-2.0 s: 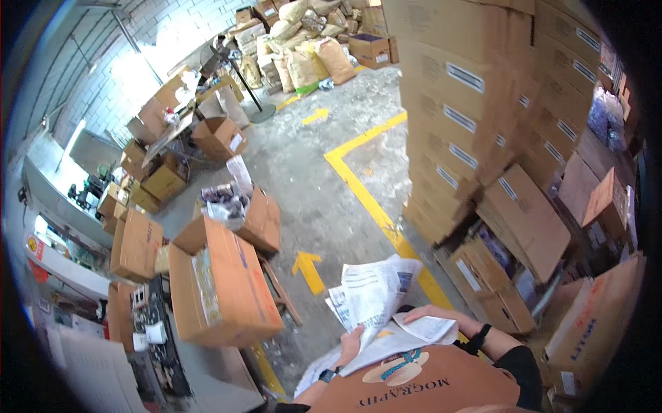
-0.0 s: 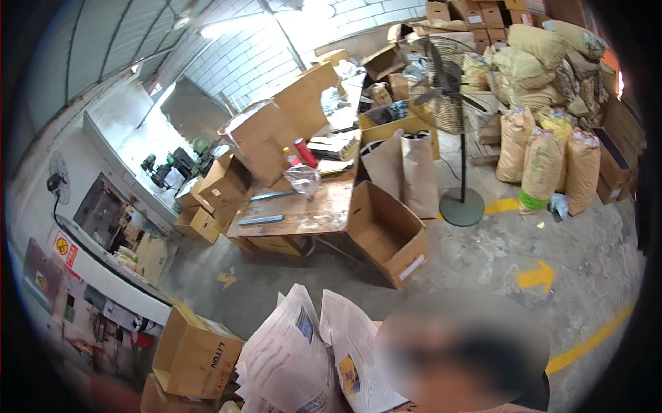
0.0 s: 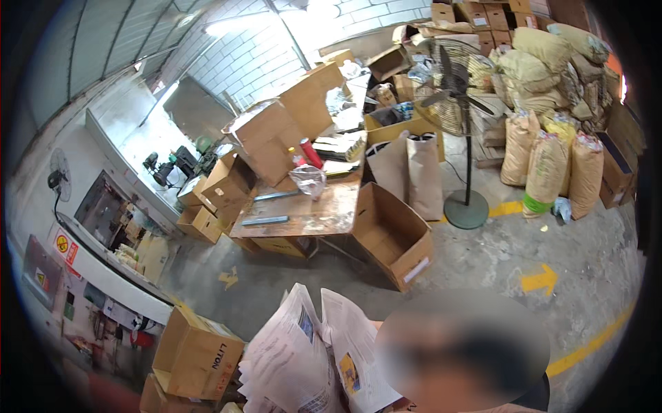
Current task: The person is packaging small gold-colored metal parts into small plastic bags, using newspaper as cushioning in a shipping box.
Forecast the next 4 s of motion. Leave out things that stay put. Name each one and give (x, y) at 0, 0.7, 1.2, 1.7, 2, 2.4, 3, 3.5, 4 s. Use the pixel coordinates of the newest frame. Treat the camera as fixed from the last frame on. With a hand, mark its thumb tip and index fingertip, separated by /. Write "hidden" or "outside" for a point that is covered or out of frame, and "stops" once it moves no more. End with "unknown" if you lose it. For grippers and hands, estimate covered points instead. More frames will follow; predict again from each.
stack of newspapers: (295, 356) (215, 320) (183, 300) (171, 279) (160, 266) (173, 222) (211, 180) (219, 151) (241, 132)
single newspaper sheet: (354, 346) (255, 284) (221, 275) (212, 263) (198, 254) (191, 230) (213, 185) (223, 154) hidden
left hand: (297, 372)/(294, 364) (211, 334)/(211, 334) (187, 308)/(187, 308) (168, 287)/(169, 288) (162, 268)/(164, 270) (174, 226)/(176, 229) (201, 190)/(203, 187) (214, 157)/(215, 158) (238, 134)/(239, 135)
right hand: (334, 327)/(325, 327) (268, 256)/(269, 256) (227, 255)/(228, 255) (223, 250)/(224, 252) (207, 242)/(206, 244) (196, 227)/(196, 228) (203, 193)/(206, 191) (215, 166)/(217, 161) (232, 146)/(237, 143)

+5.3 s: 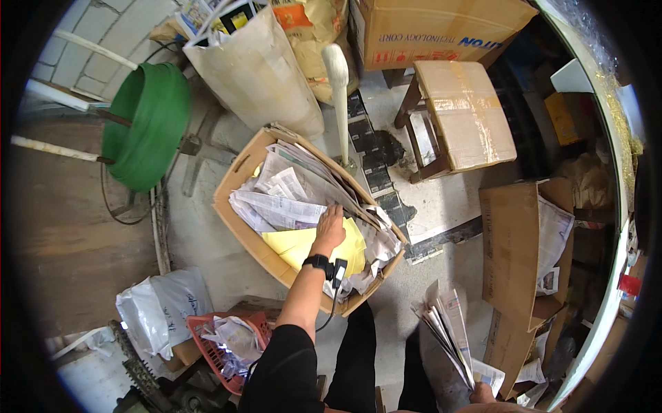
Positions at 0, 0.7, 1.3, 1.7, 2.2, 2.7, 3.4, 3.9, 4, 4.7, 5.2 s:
stack of newspapers: (450, 341) (432, 333) (423, 338) (425, 341) (463, 264) (318, 213) (307, 223) (304, 221) (304, 221) (304, 221) hidden
folded newspaper with red masthead: (305, 181) (320, 216) (320, 221) (307, 224) (306, 227) hidden hidden hidden hidden hidden hidden
left hand: (340, 225)/(340, 209) (300, 292)/(304, 290) (338, 256)/(337, 256) (312, 276)/(311, 275) (317, 281)/(321, 273) (303, 261)/(306, 256) (290, 255)/(276, 246) (290, 304)/(280, 301) (311, 300)/(307, 298) (301, 324)/(299, 321) (484, 174)/(483, 175)
right hand: (473, 394)/(472, 390) (458, 395)/(457, 387) (452, 399)/(453, 387) (450, 396)/(450, 390) (461, 392)/(468, 377) (312, 261)/(309, 242) (355, 270)/(350, 256) (386, 322)/(379, 311) (397, 329)/(391, 319) (470, 295)/(463, 288) (561, 272)/(557, 261)

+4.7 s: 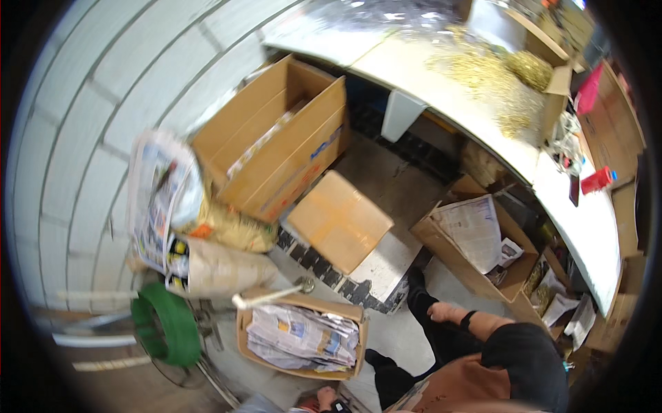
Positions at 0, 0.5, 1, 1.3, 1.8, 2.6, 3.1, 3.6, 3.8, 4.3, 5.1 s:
small clear plastic box: hidden hidden (436, 76) (436, 76) (432, 69) (386, 67) (378, 73) (385, 74) (384, 74) (380, 74) (372, 164)
left hand: (336, 392)/(335, 391) (364, 268)/(365, 267) (385, 94)/(386, 97) (403, 53)/(404, 55) (430, 74)/(437, 59) (379, 55)/(389, 60) (367, 60)/(381, 67) (380, 64)/(387, 67) (380, 65)/(387, 67) (378, 65)/(382, 65) (372, 150)/(376, 157)
right hand: (433, 318)/(428, 315) (499, 255)/(492, 249) (490, 202)/(485, 192) (459, 113)/(453, 101) (455, 91)/(456, 80) (461, 98)/(455, 89) (461, 83)/(475, 80) (489, 69)/(491, 69) (493, 69)/(496, 69) (467, 82)/(467, 82) (441, 92)/(440, 85)

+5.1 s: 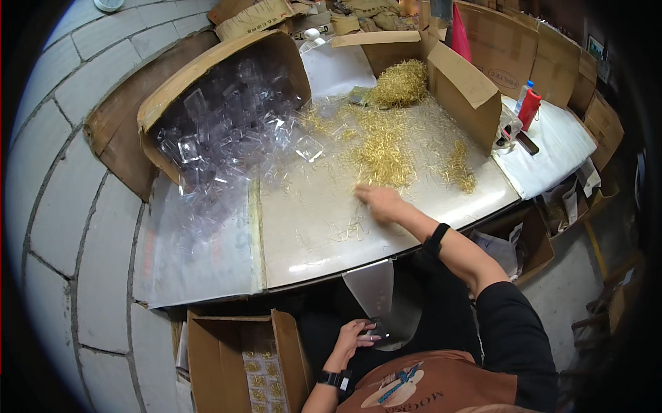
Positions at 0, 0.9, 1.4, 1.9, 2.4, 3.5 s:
large clump of gold pins: (383, 153) (371, 167) (373, 112) (367, 93) (351, 95) (325, 155)
left hand: (363, 323)/(369, 322) (371, 310)/(385, 310) (367, 308)/(381, 310) (368, 311)/(381, 311) (369, 312)/(380, 309) (371, 307)/(384, 309)
right hand: (370, 207)/(359, 199) (372, 179)/(373, 164) (385, 105)/(385, 100) (376, 87)/(375, 80) (358, 88)/(362, 84) (384, 212)/(376, 193)

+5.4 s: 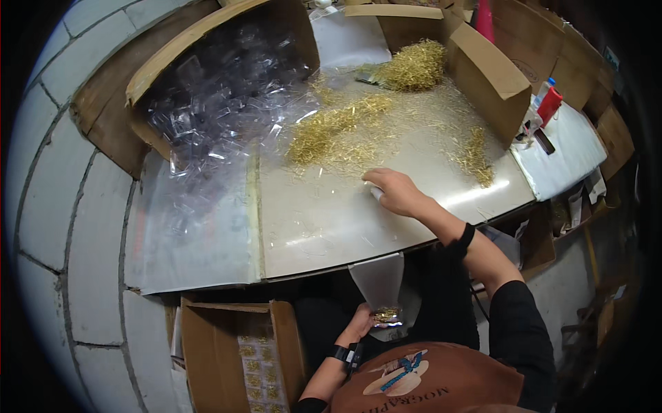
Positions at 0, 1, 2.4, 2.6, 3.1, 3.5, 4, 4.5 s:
small clump of gold pins: (475, 158) (475, 158) (469, 165) (465, 169) (460, 171) (454, 176) (446, 174) (446, 174)
left hand: (378, 299)/(390, 301) (372, 297)/(380, 296) (369, 293)/(374, 292) (370, 293)/(376, 292) (368, 292)/(377, 294) (367, 292)/(374, 293) (365, 293)/(376, 295) (363, 295)/(374, 296)
right hand: (377, 195)/(365, 184) (489, 218)/(498, 201) (467, 163)/(467, 164) (466, 162)/(465, 162) (472, 177)/(472, 172) (457, 172)/(451, 165) (466, 184)/(464, 193) (463, 184)/(461, 180)

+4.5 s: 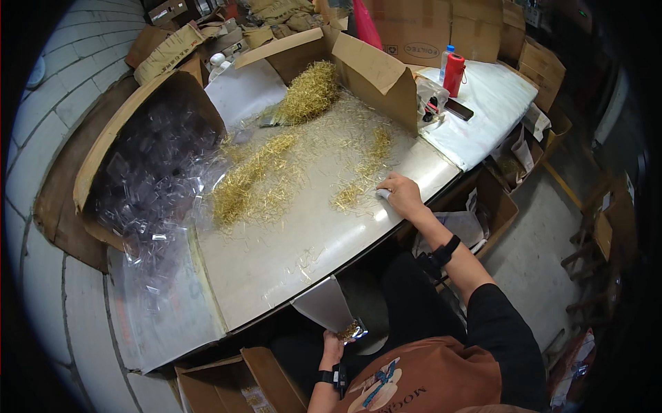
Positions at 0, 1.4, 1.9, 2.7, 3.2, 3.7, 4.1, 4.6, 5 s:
small clear plastic box: (353, 331) (322, 329) (342, 334) (350, 336) (334, 323) (336, 332) (337, 346) (330, 353) (345, 342)
left hand: (333, 323)/(345, 320) (325, 327)/(340, 324) (331, 330)/(336, 326) (326, 324)/(338, 320) (335, 317)/(339, 307) (328, 328)/(331, 322) (321, 345)/(329, 339) (309, 350)/(323, 345) (330, 337)/(338, 333)
right hand: (380, 192)/(378, 188) (555, 312)/(559, 311) (456, 237)/(456, 232) (383, 191)/(385, 187) (429, 219)/(431, 216) (477, 240)/(476, 230) (374, 305)/(365, 301) (349, 287)/(339, 267) (287, 221)/(276, 202)

